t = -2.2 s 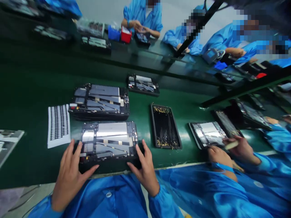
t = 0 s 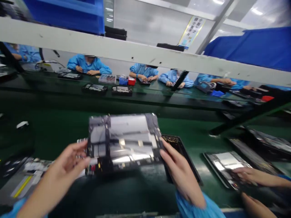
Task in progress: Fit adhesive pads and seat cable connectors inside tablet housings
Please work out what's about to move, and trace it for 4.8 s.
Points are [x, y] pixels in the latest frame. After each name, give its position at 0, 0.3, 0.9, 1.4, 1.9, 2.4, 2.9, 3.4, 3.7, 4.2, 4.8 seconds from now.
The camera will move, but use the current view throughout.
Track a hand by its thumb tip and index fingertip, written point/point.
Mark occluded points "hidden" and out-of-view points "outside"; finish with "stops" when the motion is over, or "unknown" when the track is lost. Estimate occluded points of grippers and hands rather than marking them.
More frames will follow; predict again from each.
open tablet housing: [124, 142] [129, 189] [125, 171] stops
left hand: [88, 159]/[86, 144] [94, 202]/[97, 187] [78, 174]/[86, 161] [81, 173]/[87, 160] [116, 198]/[116, 195] [117, 196]/[117, 192] [117, 195]/[118, 193] [119, 194]/[120, 191] [119, 192]/[120, 193] [118, 195]/[121, 191] [85, 173]/[88, 161]
right hand: [161, 153]/[159, 140] [159, 200]/[156, 185] [88, 176]/[87, 175] [90, 166]/[90, 168] [125, 201]/[121, 200] [124, 196]/[120, 195] [123, 197]/[119, 194] [127, 198]/[124, 195] [126, 196]/[123, 194] [127, 202]/[122, 192] [119, 201]/[114, 190]

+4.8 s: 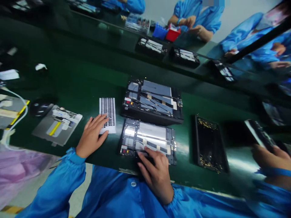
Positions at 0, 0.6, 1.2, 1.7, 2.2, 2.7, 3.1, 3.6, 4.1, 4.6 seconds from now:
left hand: [106, 131]/[110, 121] [101, 133]/[104, 117] [101, 131]/[108, 119] [159, 165]/[161, 165] [162, 160]/[163, 161] [164, 159]/[164, 162] [165, 159]/[164, 161] [164, 158]/[165, 161] [161, 163]/[165, 160] [148, 154]/[153, 153]
right hand: [141, 163]/[138, 153] [103, 131]/[104, 130] [127, 146]/[125, 148] [171, 166]/[167, 164] [167, 164]/[163, 161] [172, 164]/[168, 162] [171, 163]/[168, 160] [170, 166]/[164, 158] [169, 170]/[170, 161] [165, 170]/[165, 160]

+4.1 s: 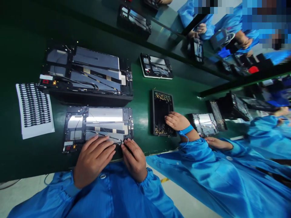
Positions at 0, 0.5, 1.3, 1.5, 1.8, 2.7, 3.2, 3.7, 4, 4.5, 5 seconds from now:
open tablet housing: [99, 128] [99, 128] [90, 145] [75, 77] [78, 66] stops
open tablet housing: [156, 66] [156, 66] [156, 66] [156, 66] [156, 66] [98, 37] outside [104, 145] [96, 137] [101, 129] [101, 129]
left hand: [112, 151]/[117, 147] [100, 146]/[103, 144] [52, 168]/[39, 147] [43, 111]/[24, 72] [6, 64]/[8, 38] [67, 17]/[71, 27] unknown
right hand: [125, 154]/[122, 146] [121, 155]/[118, 147] [125, 151]/[130, 142] [119, 114]/[127, 94] [126, 81]/[133, 61] [118, 47]/[119, 49] outside [131, 134]/[130, 128] [103, 137]/[104, 129] [42, 125]/[47, 126] [98, 151]/[93, 152]

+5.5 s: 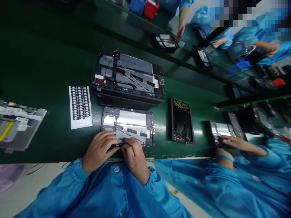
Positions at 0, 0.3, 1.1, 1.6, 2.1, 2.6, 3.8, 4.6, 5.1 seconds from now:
left hand: [118, 146]/[118, 143] [118, 146]/[118, 143] [118, 146]/[120, 147] [120, 145]/[120, 147] [119, 145]/[120, 146] [84, 130]/[85, 117] [82, 127]/[85, 115] [139, 145]/[137, 147] [142, 146]/[141, 147]
right hand: [123, 148]/[120, 147] [123, 149]/[119, 147] [127, 150]/[125, 148] [127, 148]/[124, 147] [126, 152]/[122, 145] [108, 143]/[104, 138] [153, 146]/[151, 147] [144, 148]/[141, 146] [149, 149]/[147, 147]

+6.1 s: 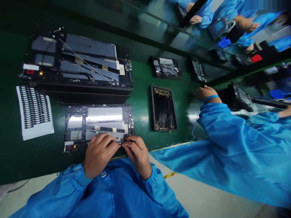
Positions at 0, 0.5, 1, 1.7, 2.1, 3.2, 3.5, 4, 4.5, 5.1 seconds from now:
open tablet housing: [99, 127] [99, 127] [100, 128] [76, 97] [57, 50] outside stops
open tablet housing: [165, 67] [165, 67] [165, 67] [165, 67] [165, 67] [165, 67] [137, 47] [122, 49] [92, 119] [95, 117]
left hand: [118, 145]/[117, 147] [119, 146]/[118, 145] [84, 149]/[81, 139] [27, 141]/outside [4, 75]/outside outside [120, 69]/[118, 61] [105, 78]/[92, 59] [61, 151]/[61, 131] [32, 140]/[16, 118]
right hand: [126, 146]/[122, 145] [125, 152]/[121, 145] [123, 153]/[121, 143] [135, 126]/[141, 109] [114, 92]/[122, 63] unknown

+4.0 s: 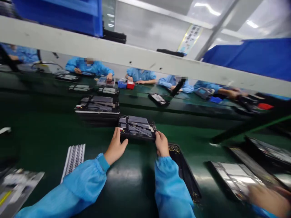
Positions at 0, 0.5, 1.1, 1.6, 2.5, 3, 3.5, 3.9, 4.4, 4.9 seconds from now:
open tablet housing: [137, 128] [117, 176] [118, 174] [118, 174] [122, 174] stops
left hand: [126, 140]/[119, 128] [88, 209]/[92, 185] [68, 192]/[69, 168] [70, 189]/[71, 169] [108, 197]/[108, 181] [112, 197]/[113, 196] [112, 197]/[115, 198] [115, 196]/[116, 197] [116, 195]/[116, 197] [113, 198]/[115, 197]
right hand: [155, 131]/[155, 131] [142, 180]/[146, 169] [69, 183]/[69, 183] [91, 189]/[90, 188] [125, 203]/[121, 201] [119, 199]/[117, 198] [120, 199]/[116, 198] [123, 199]/[119, 195] [123, 198]/[118, 196] [122, 209]/[116, 196]

